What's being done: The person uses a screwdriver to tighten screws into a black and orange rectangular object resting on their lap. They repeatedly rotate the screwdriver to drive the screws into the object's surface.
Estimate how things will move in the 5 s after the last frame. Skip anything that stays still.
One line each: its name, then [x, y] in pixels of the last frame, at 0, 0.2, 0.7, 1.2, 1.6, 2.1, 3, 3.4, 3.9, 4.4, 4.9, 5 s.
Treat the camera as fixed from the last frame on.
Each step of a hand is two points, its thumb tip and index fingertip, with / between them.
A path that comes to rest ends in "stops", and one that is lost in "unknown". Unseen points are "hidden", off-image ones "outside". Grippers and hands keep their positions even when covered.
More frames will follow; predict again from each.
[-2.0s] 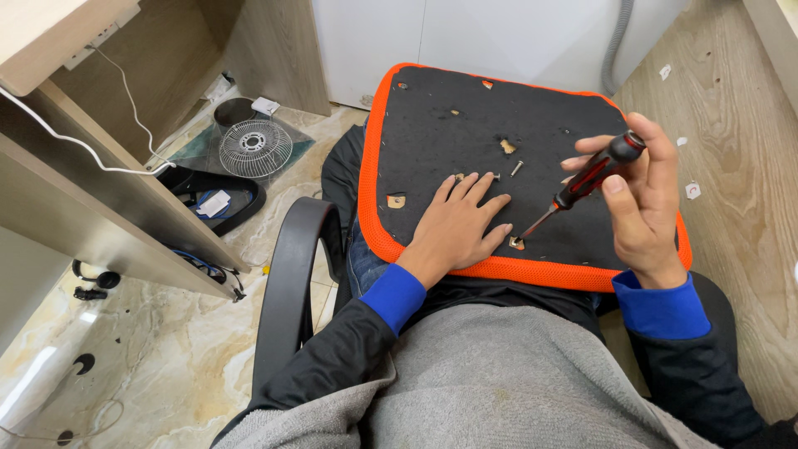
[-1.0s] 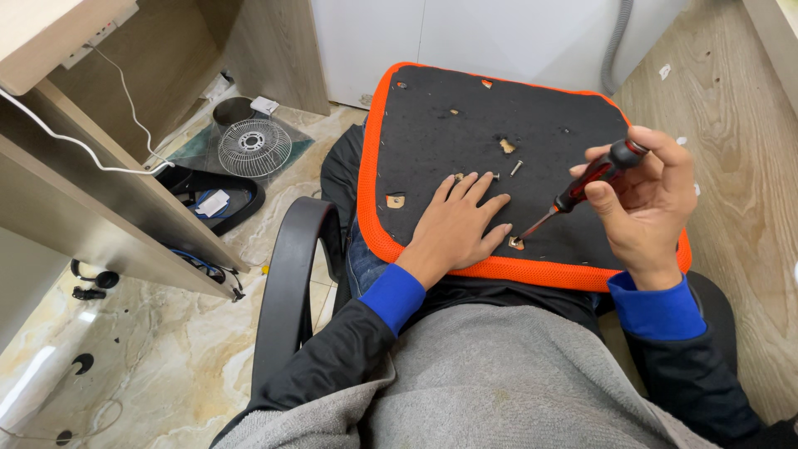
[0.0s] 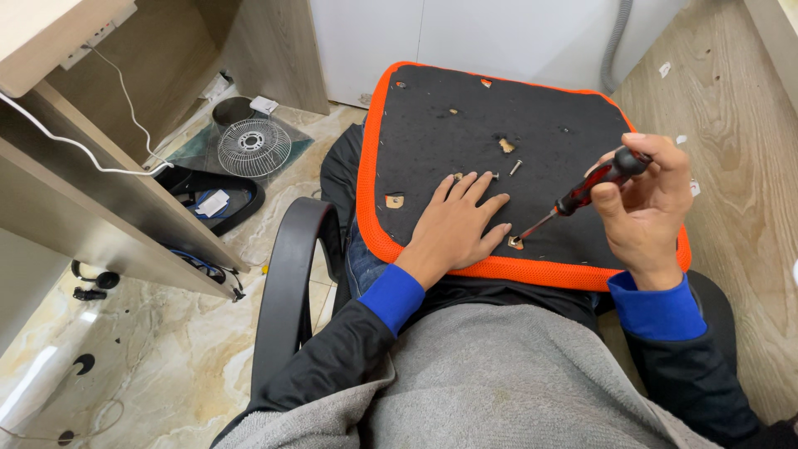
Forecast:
right hand: [597, 181]/[630, 136] [610, 186]/[631, 135] [617, 184]/[632, 139] [585, 198]/[625, 153] [586, 194]/[624, 142] [582, 196]/[626, 143] [593, 187]/[624, 138] [595, 186]/[623, 138] [591, 186]/[621, 134] [574, 192]/[621, 139] [586, 191]/[625, 137] [595, 187]/[628, 133]

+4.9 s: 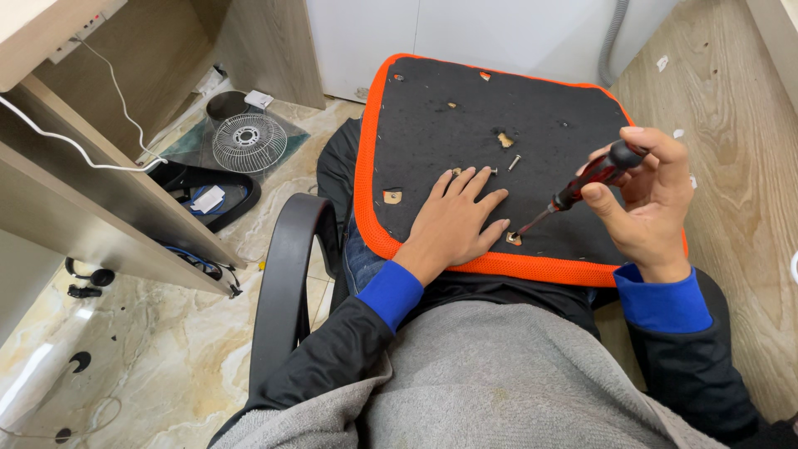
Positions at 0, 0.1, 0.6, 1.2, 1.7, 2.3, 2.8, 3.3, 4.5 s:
red and black screwdriver: [580, 186] [585, 186] [583, 182] [579, 182] [579, 180] [577, 187] [577, 185] [578, 188] [607, 176]
small dark screw: [515, 236] [515, 236] [516, 235] [514, 237] [513, 236] [513, 238] [514, 240] [515, 240] [531, 239]
right hand: [586, 186]/[627, 132] [596, 183]/[629, 127] [608, 185]/[635, 128] [601, 180]/[629, 131] [601, 176]/[626, 127] [583, 184]/[620, 137] [595, 179]/[621, 134] [593, 183]/[624, 137] [641, 169]/[671, 113]

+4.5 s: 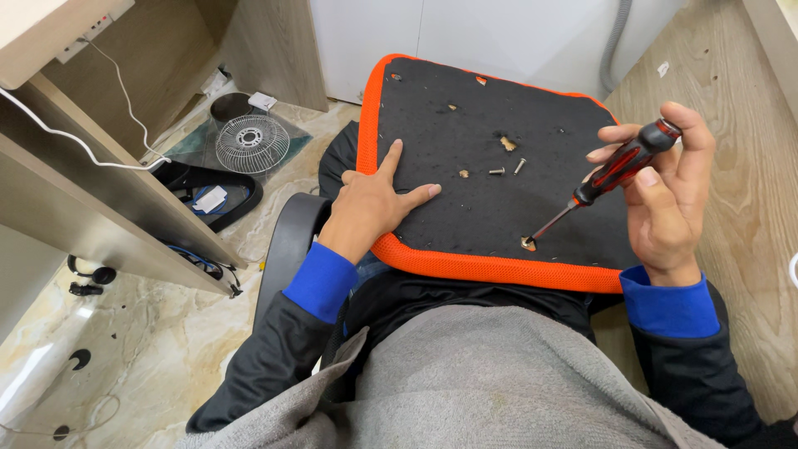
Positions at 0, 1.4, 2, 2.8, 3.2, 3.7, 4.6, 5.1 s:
red and black screwdriver: [606, 178] [583, 186] [578, 197] stops
left hand: [439, 194]/[394, 142] [446, 186]/[405, 149] [489, 203]/[475, 156] [500, 207]/[490, 166] [500, 207]/[500, 167] [497, 205]/[495, 177] [511, 245]/[527, 237] [525, 246]/[524, 237]
right hand: [640, 171]/[669, 116] [602, 183]/[624, 140] [586, 194]/[613, 145] [598, 195]/[619, 149] [589, 194]/[615, 142] [592, 193]/[616, 143] [597, 191]/[615, 142] [599, 191]/[612, 144]

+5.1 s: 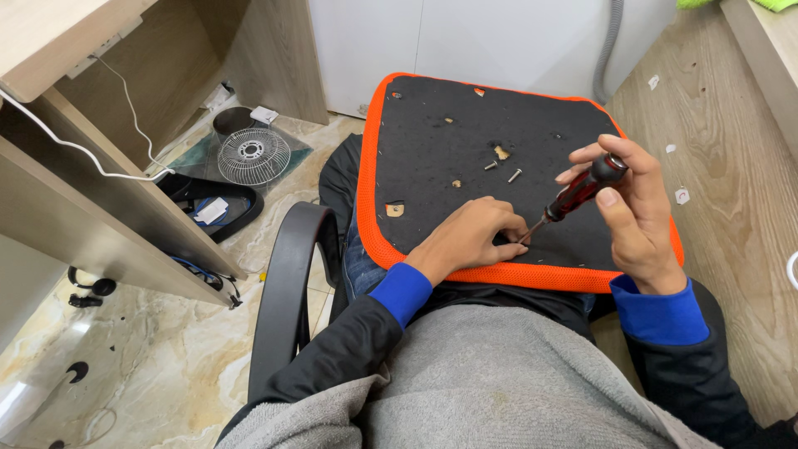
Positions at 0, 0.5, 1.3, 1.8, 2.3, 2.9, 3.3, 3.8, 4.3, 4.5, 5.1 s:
left hand: [524, 250]/[523, 241] [521, 249]/[521, 241] [506, 230]/[534, 185] [513, 225]/[494, 189] stops
right hand: [594, 195]/[606, 150] [588, 199]/[605, 150] [596, 194]/[612, 144] [589, 188]/[612, 139] [593, 196]/[611, 147] [577, 194]/[608, 143] [585, 194]/[609, 143] [576, 201]/[605, 141] [580, 196]/[611, 144] [593, 192]/[618, 138] [599, 196]/[618, 145]

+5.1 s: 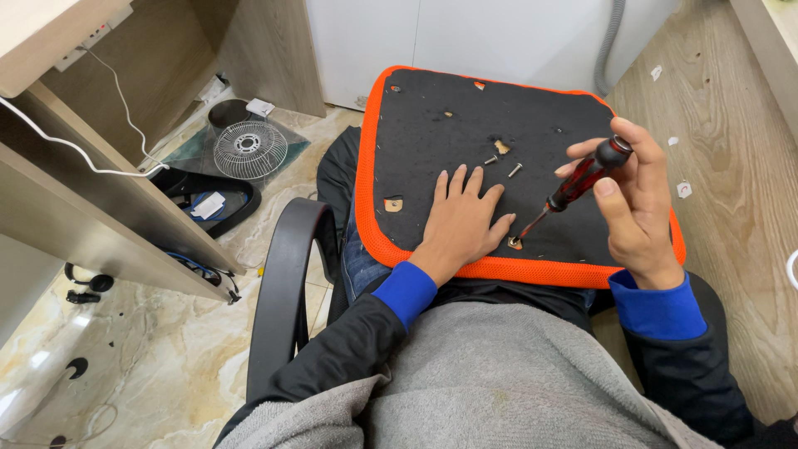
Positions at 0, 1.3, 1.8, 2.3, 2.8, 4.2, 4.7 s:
right hand: [598, 189]/[618, 137] [587, 189]/[613, 135] [585, 183]/[612, 141] [579, 189]/[612, 144] [590, 180]/[613, 133] [567, 197]/[599, 151] [585, 196]/[599, 149]

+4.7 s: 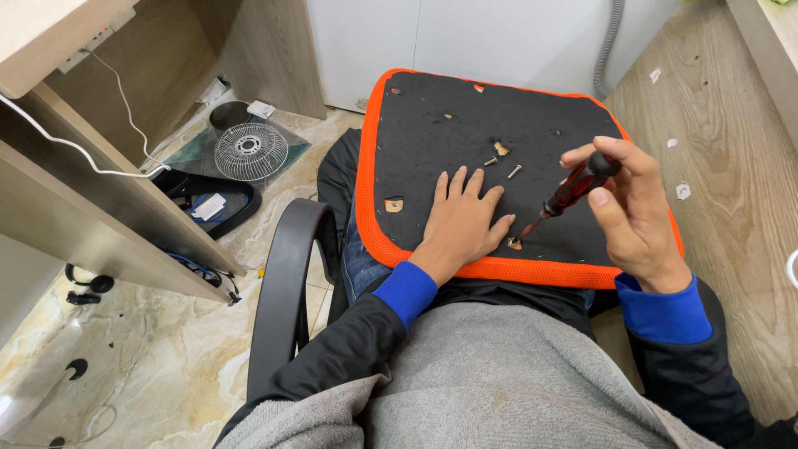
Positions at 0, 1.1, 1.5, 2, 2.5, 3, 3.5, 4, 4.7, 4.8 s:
right hand: [588, 195]/[602, 148] [580, 179]/[610, 128] [578, 198]/[602, 145] [582, 184]/[613, 139] [586, 186]/[614, 136] [584, 188]/[612, 142] [581, 197]/[608, 147] [584, 181]/[612, 133] [587, 191]/[612, 138] [583, 192]/[611, 142]

